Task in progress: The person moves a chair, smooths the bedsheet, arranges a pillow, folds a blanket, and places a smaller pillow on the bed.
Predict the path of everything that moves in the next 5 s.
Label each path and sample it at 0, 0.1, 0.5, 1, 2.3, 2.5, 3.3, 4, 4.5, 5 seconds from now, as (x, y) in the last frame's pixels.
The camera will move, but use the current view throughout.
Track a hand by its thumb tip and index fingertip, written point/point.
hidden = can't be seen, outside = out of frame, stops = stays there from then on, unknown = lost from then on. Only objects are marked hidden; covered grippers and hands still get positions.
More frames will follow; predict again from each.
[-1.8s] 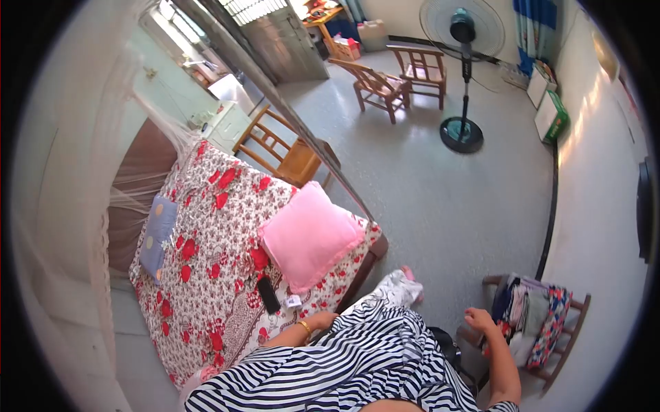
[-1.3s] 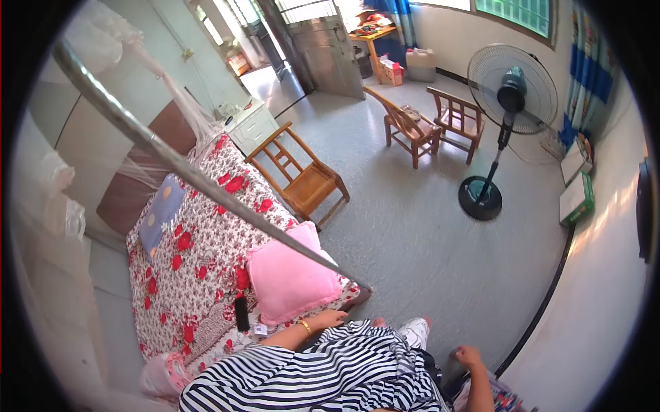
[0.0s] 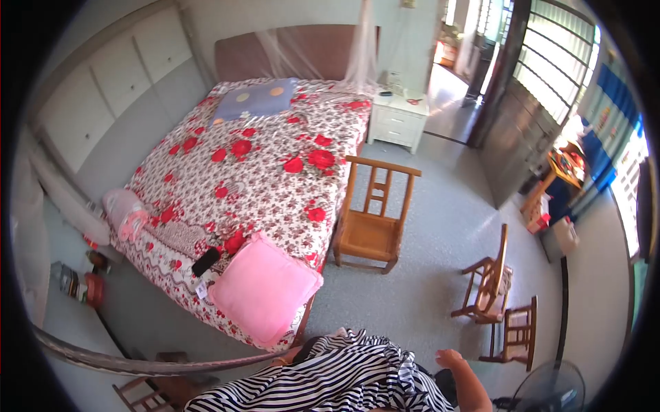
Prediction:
light brown wooden chair: (372, 224) (372, 224) (372, 224) (370, 220) (444, 193) (442, 186) (421, 174) (401, 163) stops
red floral bedsheet: (253, 175) (253, 175) (253, 175) (253, 175) (253, 175) (253, 175) (253, 175) (291, 147) (294, 149) (292, 140)
right hand: (436, 359)/(436, 355) (438, 344)/(438, 341) (426, 249)/(423, 246) (407, 177)/(405, 170) (484, 191)/(489, 191) (478, 171)/(481, 167) (383, 117)/(380, 115) (358, 110)/(355, 108) (360, 100)/(357, 102) (350, 104)/(346, 105)

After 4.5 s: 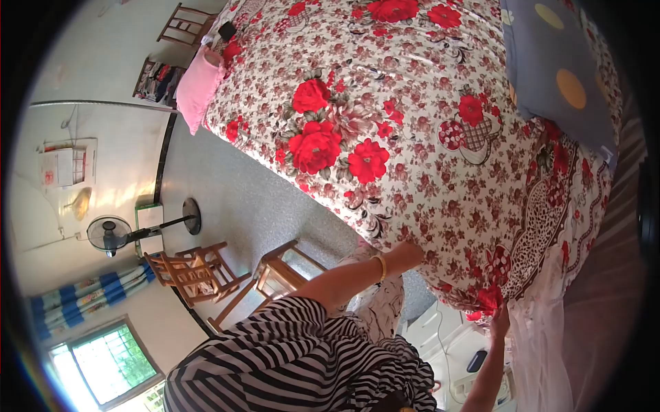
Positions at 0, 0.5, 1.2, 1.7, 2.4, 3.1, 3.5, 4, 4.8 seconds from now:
red floral bedsheet: (397, 108) (396, 99) (404, 116) (404, 113) (408, 88) (405, 104) (400, 99) (391, 92) (473, 93)
left hand: (411, 260)/(415, 258) (417, 258)/(427, 247) (454, 199)/(451, 173) (445, 175)/(446, 159) (435, 146)/(425, 124) (441, 157)/(435, 141) (442, 160)/(436, 144) (441, 158)/(433, 137) (466, 166)/(469, 145)
right hand: (496, 308)/(502, 299) (485, 280)/(492, 270) (504, 193)/(519, 182) (516, 210)/(529, 200) (517, 210)/(530, 200) (411, 113)/(401, 99) (408, 121)/(397, 113) (404, 76)/(409, 60) (575, 219)/(582, 219)

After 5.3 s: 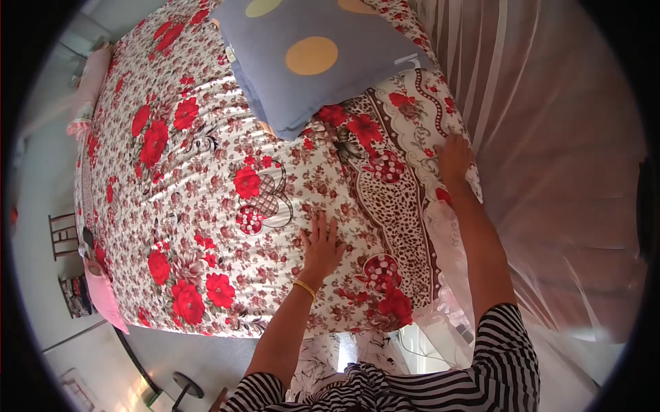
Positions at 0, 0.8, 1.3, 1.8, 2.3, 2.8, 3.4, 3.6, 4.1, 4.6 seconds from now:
red floral bedsheet: (227, 180) (207, 152) (223, 173) (254, 180) (252, 210) (254, 209) (234, 192) (217, 184) (215, 141) (207, 91)
right hand: (445, 142)/(450, 138) (444, 129)/(445, 128) (457, 123)/(460, 119) (354, 215)/(359, 192) (473, 269)/(483, 263) (467, 286)/(477, 281) (476, 286)/(474, 287) (450, 275)/(452, 276) (439, 187)/(449, 173) (334, 35)/(330, 41)

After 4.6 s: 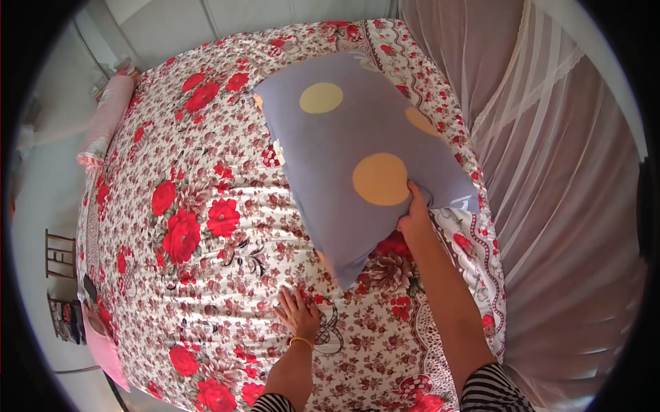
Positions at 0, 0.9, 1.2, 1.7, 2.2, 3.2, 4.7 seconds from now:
red floral bedsheet: (253, 216) (253, 216) (253, 216) (281, 169) (288, 162) (266, 201) (318, 150)
blue-grey pillow with yellow dots: (361, 154) (379, 334) (376, 327) stops
left hand: (311, 304)/(294, 288) (267, 273)/(263, 254) (299, 222)/(280, 207) (296, 224)/(280, 207) stops
right hand: (411, 182)/(400, 181) (466, 322)/(471, 322) (432, 204)/(435, 200) (422, 127)/(436, 124) (463, 122)/(465, 121) (255, 143)/(252, 134) (467, 127)/(472, 130)

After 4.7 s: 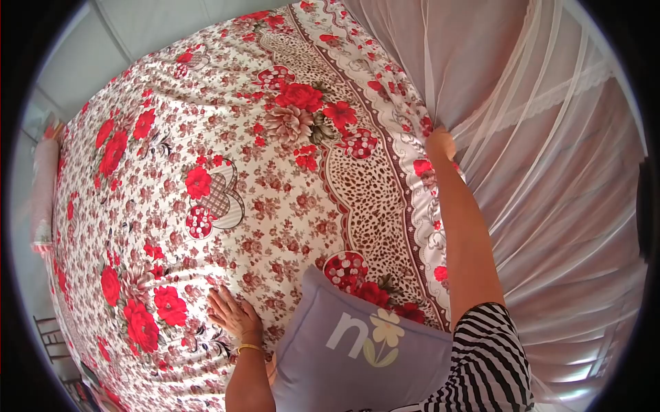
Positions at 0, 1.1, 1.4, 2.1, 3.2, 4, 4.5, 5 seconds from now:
right hand: (433, 132)/(440, 134) (422, 166)/(430, 147) (438, 160)/(452, 147) (401, 171)/(397, 162) (453, 192)/(457, 191) (447, 174)/(448, 173) (457, 180)/(458, 182) (424, 155)/(451, 149)

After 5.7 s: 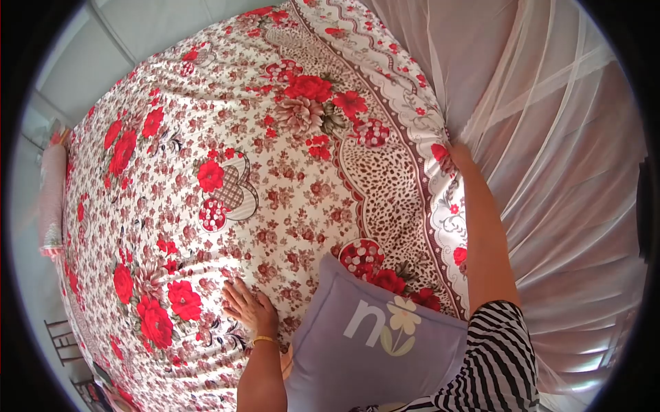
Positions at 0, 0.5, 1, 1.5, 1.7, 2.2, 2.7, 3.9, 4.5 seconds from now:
red floral bedsheet: (247, 221) (260, 231) (257, 237) (253, 247) (250, 251) (225, 219) stops
blue-grey pillow with yellow dots: (373, 350) (373, 350) (373, 350) (373, 350) (373, 350) (399, 384) outside (446, 306) (454, 348)
right hand: (445, 143)/(445, 148) (456, 193)/(470, 176) (464, 185)/(466, 192) (462, 225)/(477, 206) (458, 233)/(472, 213) (435, 362)/(447, 330) (481, 387)/(484, 361) (464, 325)/(478, 302) (376, 389)/(368, 384)

